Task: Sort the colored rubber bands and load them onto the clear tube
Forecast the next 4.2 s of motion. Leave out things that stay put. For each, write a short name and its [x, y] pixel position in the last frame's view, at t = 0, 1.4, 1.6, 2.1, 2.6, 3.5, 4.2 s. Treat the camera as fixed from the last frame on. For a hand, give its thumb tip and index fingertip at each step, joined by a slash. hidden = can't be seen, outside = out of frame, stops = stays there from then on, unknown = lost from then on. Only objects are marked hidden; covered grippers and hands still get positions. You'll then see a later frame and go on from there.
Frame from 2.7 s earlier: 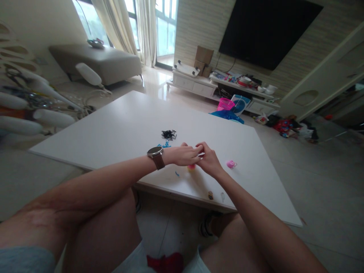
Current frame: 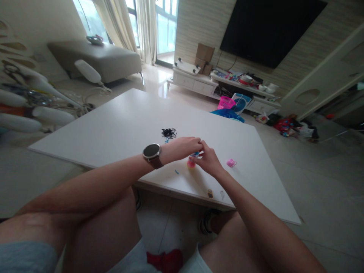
blue rubber band: hidden hidden hidden [196, 169] [197, 169] [200, 149] hidden
left hand: [193, 151]/[199, 152] [197, 152]/[198, 154] [199, 156]/[197, 156] [195, 158]/[192, 158] [192, 152]/[192, 153] [197, 156]/[199, 148] [189, 158]/[193, 146]
right hand: [191, 157]/[195, 148] [191, 156]/[198, 152] [192, 154]/[198, 153] [195, 155]/[198, 151] [199, 170]/[198, 169] [202, 150]/[202, 152] [197, 156]/[196, 149]

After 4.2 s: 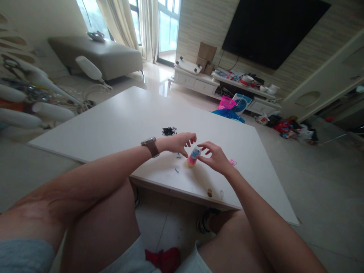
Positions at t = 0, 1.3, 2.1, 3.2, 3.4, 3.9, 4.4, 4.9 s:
blue rubber band: [176, 170] [178, 155] [189, 143] [195, 149] hidden hidden hidden hidden
left hand: [189, 157]/[193, 146] [177, 157]/[178, 153] [185, 144]/[185, 146] [196, 153]/[193, 156] [198, 159]/[191, 160] [199, 155]/[194, 159] [171, 134]/[171, 135] [165, 140]/[168, 140]

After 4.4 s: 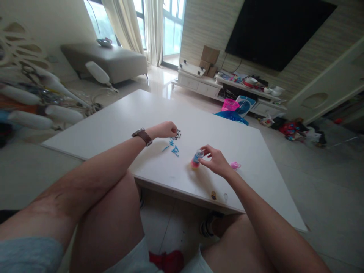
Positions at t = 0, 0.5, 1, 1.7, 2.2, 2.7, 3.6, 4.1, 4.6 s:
bunch of blue rubber bands: [175, 150] [175, 150] [175, 150] [176, 150] [177, 148] [189, 151] [197, 151] stops
left hand: [175, 136]/[176, 137] [169, 142]/[172, 142] [172, 146]/[172, 147] [172, 151]/[174, 149] [174, 148]/[173, 148] [184, 152]/[185, 154] [196, 152]/[198, 150] [193, 149]/[200, 151] [194, 149]/[200, 150]

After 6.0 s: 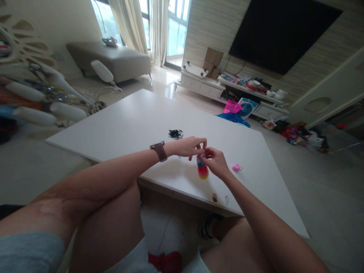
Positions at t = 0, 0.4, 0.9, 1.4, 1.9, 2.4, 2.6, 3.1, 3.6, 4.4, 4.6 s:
clear tube with colored bands: [202, 166] [202, 165] [202, 162] [205, 161] [206, 162] [206, 160] [205, 159] [206, 162] [204, 155] stops
small bunch of blue rubber bands: hidden hidden [181, 153] [181, 153] [182, 152] [198, 150] [199, 154] hidden hidden hidden hidden
blue rubber band: hidden hidden hidden hidden hidden hidden hidden hidden [169, 148] [173, 146] [189, 145]
left hand: [205, 153]/[204, 151] [205, 161]/[205, 154] [202, 146]/[202, 145] [176, 159]/[185, 151] [178, 153]/[179, 154] [192, 150]/[194, 152] [196, 153]/[199, 155] [201, 152]/[204, 148] [165, 146]/[172, 143] [173, 148]/[172, 148] [186, 145]/[186, 147]
right hand: [199, 156]/[200, 154] [199, 159]/[200, 155] [198, 156]/[200, 151] [201, 155]/[204, 150] [202, 155]/[204, 151] [201, 159]/[202, 154] [200, 160]/[201, 155] [200, 159]/[202, 154] [205, 152]/[209, 148] [203, 156]/[206, 151] [202, 157]/[204, 153]

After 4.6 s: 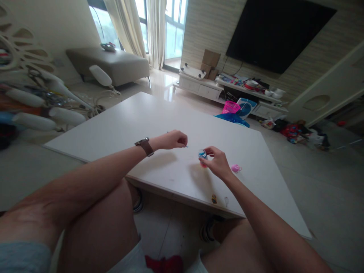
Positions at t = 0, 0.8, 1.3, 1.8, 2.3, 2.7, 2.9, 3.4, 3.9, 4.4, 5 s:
blue rubber band: [187, 146] [202, 153] hidden hidden hidden hidden hidden hidden hidden hidden hidden
bunch of black rubber bands: [173, 135] [173, 135] [173, 135] [173, 135] [173, 135] [176, 135] [176, 135] [177, 136] [197, 146] [197, 155] [196, 157]
left hand: [184, 147]/[184, 148] [200, 158]/[204, 156] [195, 169]/[193, 165] [196, 146]/[200, 147] [173, 143]/[175, 129] [173, 137]/[176, 135] [174, 135]/[176, 133] [179, 135]/[179, 134] [191, 150]/[193, 149] [195, 158]/[195, 156] [191, 157]/[195, 157]
right hand: [200, 158]/[202, 153] [200, 157]/[202, 153] [195, 162]/[197, 159] [199, 155]/[204, 152] [201, 156]/[205, 153] [201, 156]/[205, 153] [202, 156]/[205, 153] [201, 156]/[204, 153] [199, 159]/[202, 155] [197, 162]/[198, 159] [196, 163]/[198, 160]

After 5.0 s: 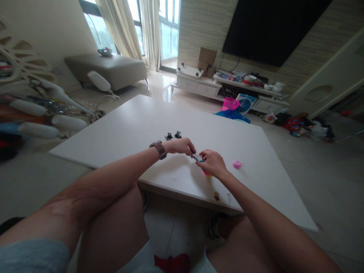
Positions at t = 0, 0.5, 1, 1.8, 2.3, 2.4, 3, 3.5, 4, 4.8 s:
clear tube with colored bands: [203, 163] [203, 163] [203, 163] [203, 163] [203, 163] [203, 163] [203, 162] [205, 158] [202, 156] [203, 155]
left hand: [192, 156]/[196, 156] [197, 158]/[196, 155] [193, 157]/[198, 157] [196, 155]/[198, 152] [197, 155]/[199, 152] [198, 155]/[200, 152] [197, 156]/[199, 153] [204, 159]/[205, 152] [202, 150]/[202, 149] [170, 142]/[173, 137]

